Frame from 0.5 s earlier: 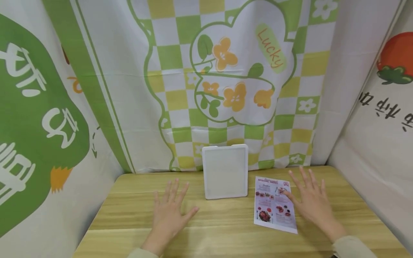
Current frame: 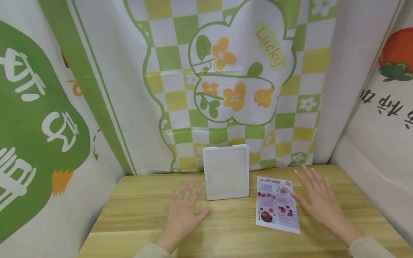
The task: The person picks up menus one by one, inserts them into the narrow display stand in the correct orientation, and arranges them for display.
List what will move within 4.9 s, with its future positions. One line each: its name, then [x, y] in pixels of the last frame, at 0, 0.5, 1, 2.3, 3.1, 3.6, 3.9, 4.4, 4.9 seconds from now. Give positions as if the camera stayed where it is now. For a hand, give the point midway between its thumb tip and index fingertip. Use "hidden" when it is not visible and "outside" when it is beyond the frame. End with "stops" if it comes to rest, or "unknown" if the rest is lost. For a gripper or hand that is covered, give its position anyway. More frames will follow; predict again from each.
left hand: [202, 194] [217, 196] [233, 201] [255, 213] [257, 210] [257, 211] [257, 211] [257, 211] [257, 208]
right hand: [286, 180] [291, 186] [295, 194] [284, 212] [285, 215] [282, 215] [284, 211] [284, 207] [288, 202]

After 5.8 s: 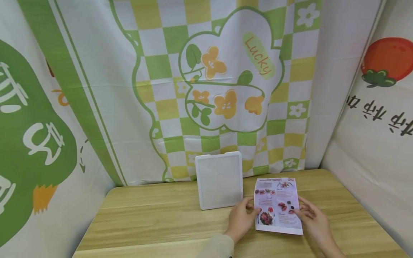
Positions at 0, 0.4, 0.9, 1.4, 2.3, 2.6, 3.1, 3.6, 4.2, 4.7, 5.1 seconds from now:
printed paper menu sheet: [277, 204] [276, 203] [275, 206] [265, 211] [241, 210] [236, 208] [233, 203] [230, 191] [230, 173] [228, 156] [226, 144]
left hand: [250, 201] [250, 201] [247, 204] [236, 210] [213, 213] [208, 211] [204, 205] [200, 193] [203, 175] [203, 161] [202, 152]
right hand: [289, 202] [289, 202] [290, 203] [280, 207] [257, 205] [252, 203] [249, 197] [246, 186] [247, 169] [244, 157] [242, 147]

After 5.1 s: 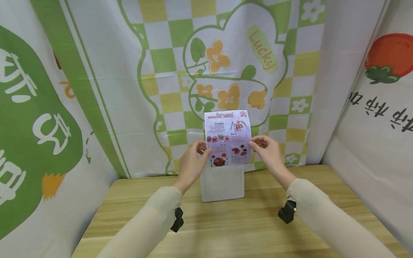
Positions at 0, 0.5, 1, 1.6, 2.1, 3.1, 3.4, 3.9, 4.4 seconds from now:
printed paper menu sheet: [228, 138] [225, 129] [223, 122] [219, 117] [218, 117] [215, 122] [216, 125] [217, 133] [220, 140]
left hand: [204, 146] [201, 136] [200, 130] [196, 126] [196, 127] [193, 131] [194, 134] [196, 141] [197, 146]
right hand: [244, 141] [240, 131] [238, 124] [234, 118] [233, 118] [230, 122] [230, 125] [230, 132] [232, 138]

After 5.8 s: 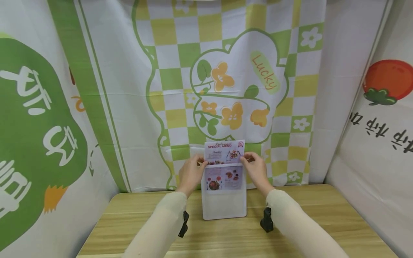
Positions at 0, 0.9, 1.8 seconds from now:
printed paper menu sheet: [225, 166] [224, 175] [225, 184]

